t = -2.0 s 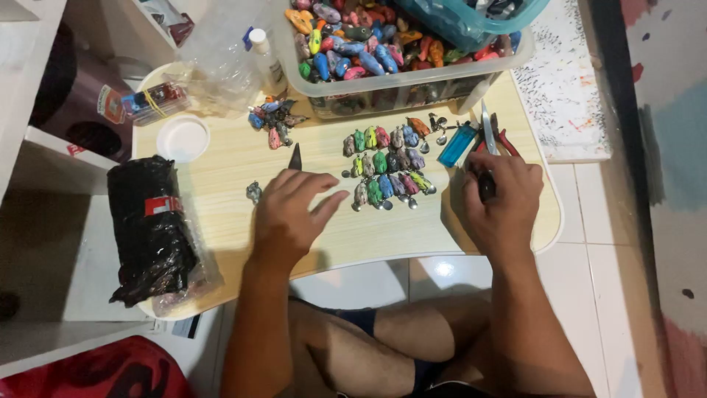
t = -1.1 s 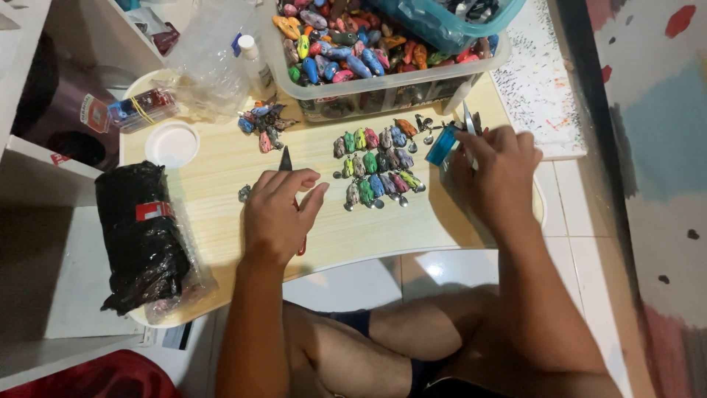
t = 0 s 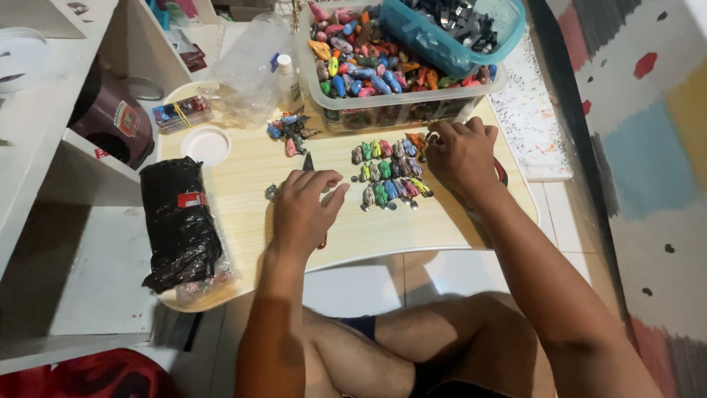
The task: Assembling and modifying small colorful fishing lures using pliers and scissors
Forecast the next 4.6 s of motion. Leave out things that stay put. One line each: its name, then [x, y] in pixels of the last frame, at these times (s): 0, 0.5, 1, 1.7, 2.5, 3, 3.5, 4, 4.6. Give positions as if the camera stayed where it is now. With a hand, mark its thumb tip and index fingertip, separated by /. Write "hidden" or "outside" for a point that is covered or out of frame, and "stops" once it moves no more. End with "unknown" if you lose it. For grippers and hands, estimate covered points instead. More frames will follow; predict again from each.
left hand: [344, 187]/[340, 180] [344, 182]/[340, 176] [382, 191]/[390, 183] [358, 179]/[359, 171] [366, 179]/[358, 170] [366, 177]/[358, 167] [363, 180]/[356, 168] [369, 181]/[359, 170] [369, 184]/[362, 168]
right hand: [434, 145]/[433, 132] [439, 141]/[442, 139] [388, 209]/[387, 207] [445, 184]/[449, 174] [434, 194]/[438, 193] [435, 190]/[442, 188] [429, 193]/[437, 190] [468, 196]/[474, 193] [469, 196]/[457, 195]

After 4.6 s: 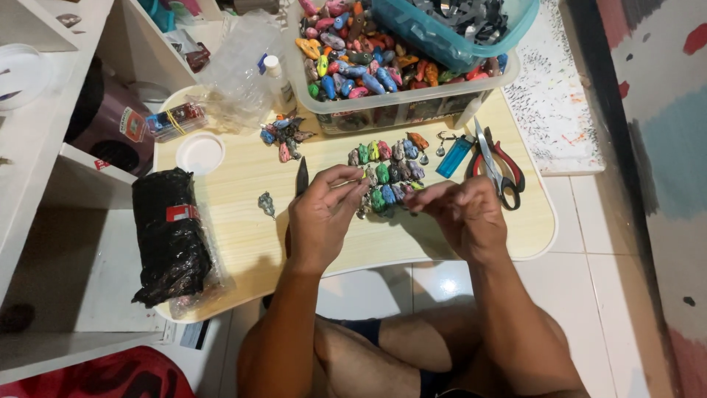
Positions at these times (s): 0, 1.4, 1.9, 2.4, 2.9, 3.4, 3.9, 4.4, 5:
thin metal wire: [349, 182] [380, 218] [381, 210] [383, 215] [385, 215] [387, 212] [347, 206] [328, 148] [319, 147]
left hand: [363, 189]/[356, 171] [391, 235]/[392, 195] [382, 220]/[376, 186] [387, 217]/[383, 219] [391, 225]/[388, 228] [398, 224]/[398, 213] [351, 197]/[354, 198] [307, 170]/[312, 170] [306, 165]/[311, 166]
right hand: [474, 201]/[460, 200] [398, 244]/[389, 240] [412, 207]/[402, 205] [409, 223]/[402, 218] [404, 228]/[400, 225] [403, 223]/[399, 215] [413, 197]/[413, 187] [402, 74]/[385, 51] [417, 73]/[424, 74]

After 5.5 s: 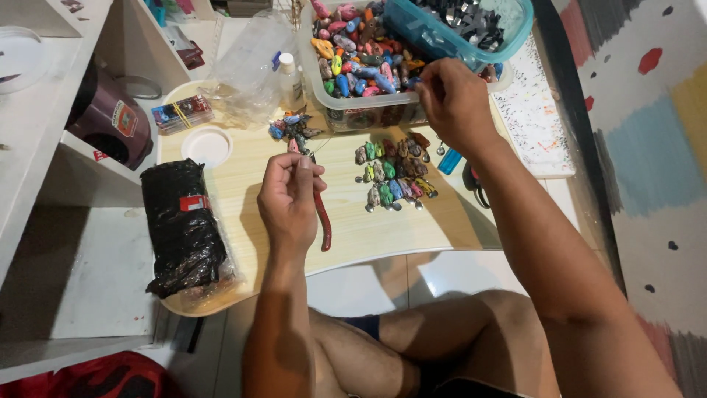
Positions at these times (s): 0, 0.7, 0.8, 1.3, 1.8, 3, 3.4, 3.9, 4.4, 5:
bright blue lure body: hidden hidden hidden hidden hidden hidden hidden [439, 76] [392, 190] [395, 195]
pale blue patterned lure body: [384, 83] [385, 70] [392, 67] [401, 81] [399, 81] [403, 88] stops
thin metal wire: [320, 146] [324, 146] [329, 150] [336, 156] [320, 151] [342, 152] stops
left hand: [307, 164]/[310, 162] [308, 163]/[309, 160] [315, 164]/[313, 164] [309, 162]/[309, 163] [294, 160]/[292, 157] [334, 174]/[337, 160] [338, 175]/[338, 164] [346, 172]/[342, 159] [383, 188]/[385, 177] [395, 199]/[394, 181]
right hand: [423, 88]/[427, 82] [387, 75]/[390, 72] [395, 77]/[402, 66] [397, 84]/[405, 79] [402, 87]/[398, 77] [420, 76]/[423, 71] [427, 86]/[433, 76] [448, 80]/[453, 78] [393, 204]/[402, 184] [400, 208]/[411, 201]

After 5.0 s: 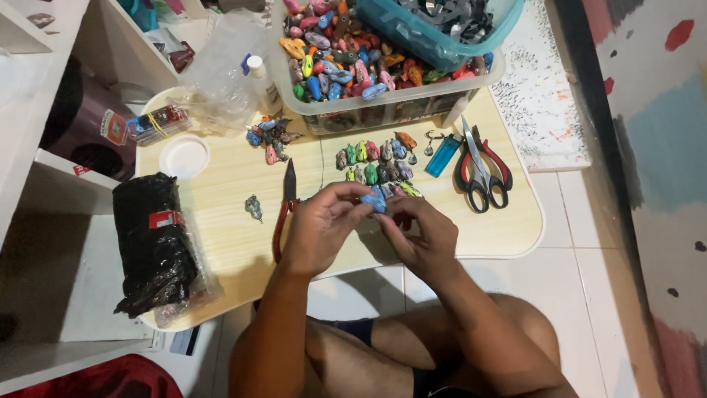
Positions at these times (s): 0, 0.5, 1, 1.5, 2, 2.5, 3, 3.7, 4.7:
black-handled scissors: [478, 170] [478, 170] [478, 170] [478, 170] [478, 170] [480, 176] [486, 181] [392, 204] [360, 235]
bright blue lure body: [372, 201] [370, 198] [372, 198] [370, 199] [354, 193] [336, 186] [323, 195] [315, 186] [303, 176]
left hand: [371, 207]/[372, 187] [362, 204]/[367, 182] [372, 217]/[369, 183] [370, 213]/[364, 171] [357, 205]/[351, 177] [342, 196]/[329, 170] [341, 195]/[328, 191] [300, 183]/[308, 160] [294, 183]/[301, 158]
right hand: [379, 215]/[390, 208] [381, 212]/[389, 202] [380, 215]/[384, 206] [378, 216]/[382, 207] [395, 208]/[398, 201] [487, 209]/[498, 205] [503, 215]/[515, 211] [395, 241]/[400, 243] [381, 266]/[393, 268]

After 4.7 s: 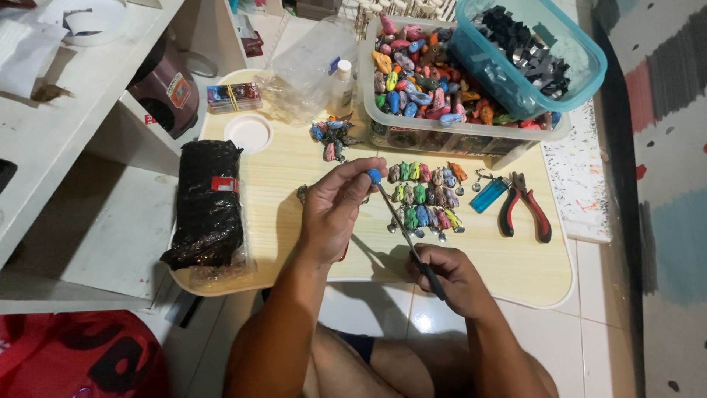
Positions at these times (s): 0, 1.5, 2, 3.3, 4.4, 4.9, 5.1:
black-handled scissors: [411, 243] [411, 243] [413, 242] [410, 247] [435, 238] [428, 234] [427, 233]
bright blue lure body: [373, 176] [377, 185] [374, 182] [370, 178] [387, 203] [394, 208] [394, 205]
left hand: [365, 180]/[375, 159] [371, 180]/[378, 164] [370, 181]/[376, 166] [360, 180]/[364, 153] [383, 199]/[387, 188] [387, 205]/[389, 193] [390, 208]/[390, 193]
right hand: [419, 278]/[425, 284] [416, 276]/[423, 285] [419, 275]/[427, 285] [422, 281]/[424, 285] [431, 271]/[454, 252] [426, 267]/[447, 251] [423, 266]/[446, 248]

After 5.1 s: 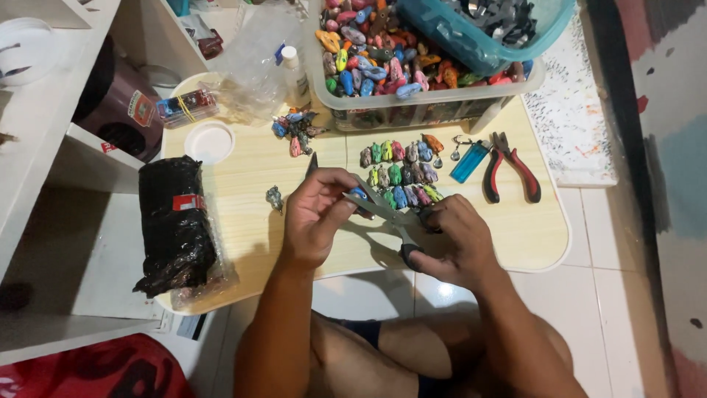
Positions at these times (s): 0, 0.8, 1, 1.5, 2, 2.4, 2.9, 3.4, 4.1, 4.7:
black-handled scissors: [397, 220] [398, 220] [398, 220] [396, 219] [397, 219] [395, 220] [405, 215] [403, 212] [401, 206] [414, 193]
bright blue lure body: [358, 197] [365, 200] [364, 200] [363, 201] [362, 202] [362, 204] [364, 204] [329, 180] [340, 177] [334, 175]
left hand: [353, 201]/[352, 184] [359, 206]/[355, 191] [360, 207]/[356, 190] [358, 206]/[354, 191] [358, 204]/[354, 190] [358, 202]/[356, 189] [357, 196]/[355, 182] [342, 192]/[323, 169] [347, 186]/[340, 170] [346, 183]/[330, 162]
right hand: [403, 252]/[426, 230] [404, 249]/[427, 229] [404, 248]/[427, 228] [404, 245]/[428, 231] [404, 245]/[426, 230] [403, 250]/[427, 236] [410, 248]/[433, 237] [406, 245]/[430, 234] [402, 237]/[427, 228] [416, 227]/[432, 228]

